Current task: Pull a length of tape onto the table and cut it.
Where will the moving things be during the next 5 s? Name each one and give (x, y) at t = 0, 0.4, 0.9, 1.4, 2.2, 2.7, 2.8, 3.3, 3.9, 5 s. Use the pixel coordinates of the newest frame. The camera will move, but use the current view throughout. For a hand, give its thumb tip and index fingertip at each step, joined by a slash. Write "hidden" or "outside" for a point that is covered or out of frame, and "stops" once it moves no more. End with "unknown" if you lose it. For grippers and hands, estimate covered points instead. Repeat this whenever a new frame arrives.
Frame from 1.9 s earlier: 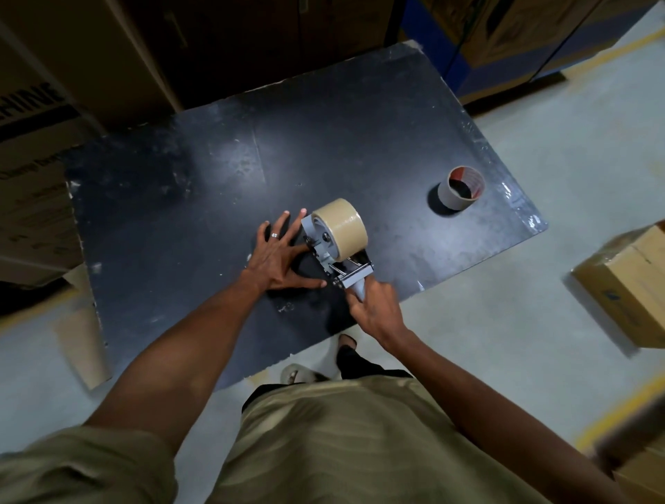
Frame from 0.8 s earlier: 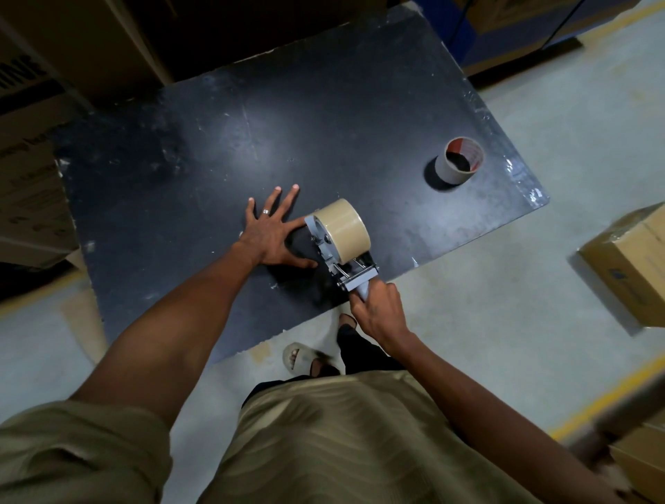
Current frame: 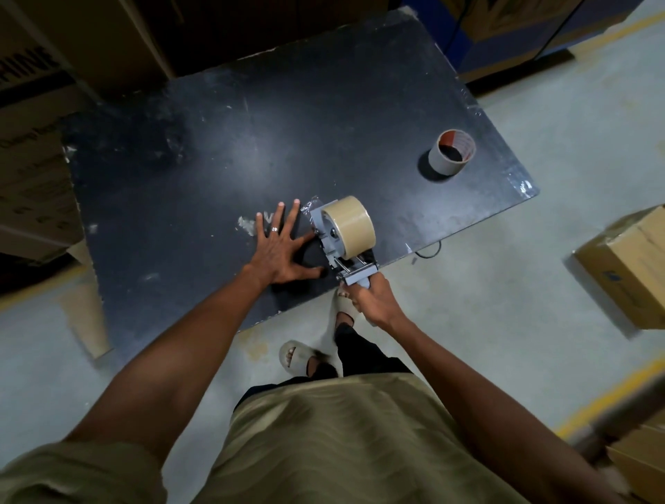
tape dispenser gun with tan tape roll: (347, 245) (346, 245) (346, 249) (368, 281) (370, 284) (376, 290) (376, 291) (371, 294) (373, 299) (406, 304)
left hand: (323, 272)/(317, 230) (318, 283)/(315, 230) (322, 289)/(314, 233) (323, 293)/(325, 232) (332, 296)/(327, 255) (332, 295)/(330, 250) (332, 295)/(331, 251) (331, 296)/(329, 251) (334, 296)/(334, 265) (330, 301)/(329, 254)
right hand: (344, 287)/(345, 290) (347, 285)/(347, 285) (350, 289)/(353, 294) (369, 324)/(372, 327) (374, 331)/(377, 336) (381, 340)/(383, 346) (381, 341)/(383, 346) (379, 340)/(380, 346) (381, 347)/(384, 355) (403, 355)/(409, 358)

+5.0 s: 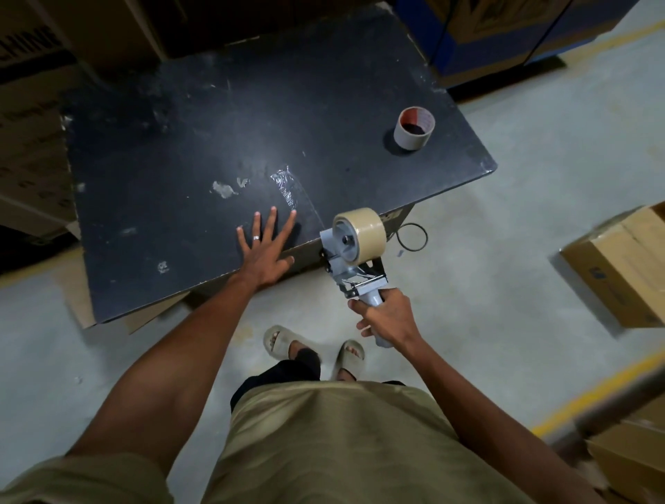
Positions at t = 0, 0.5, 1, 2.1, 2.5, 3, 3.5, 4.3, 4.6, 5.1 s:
tape dispenser gun with tan tape roll: (357, 257) (341, 194) (300, 147) (287, 95) (286, 88) (293, 109) (283, 101) (280, 99) (280, 86) (279, 65)
left hand: (294, 260)/(292, 214) (277, 225)/(270, 199) (255, 147)/(245, 125) (238, 93)/(236, 87) (241, 91)/(241, 91) (241, 116)/(241, 112) (238, 114)/(241, 101) (234, 93)/(243, 98) (221, 106)/(223, 103) (228, 128)/(232, 122)
right hand: (352, 303)/(359, 308) (330, 242)/(332, 243) (299, 184)/(300, 184) (295, 130)/(296, 128) (298, 116)/(303, 121) (307, 135)/(308, 133) (312, 121)/(316, 134) (310, 119)/(315, 129) (304, 107)/(308, 118) (289, 96)/(288, 92)

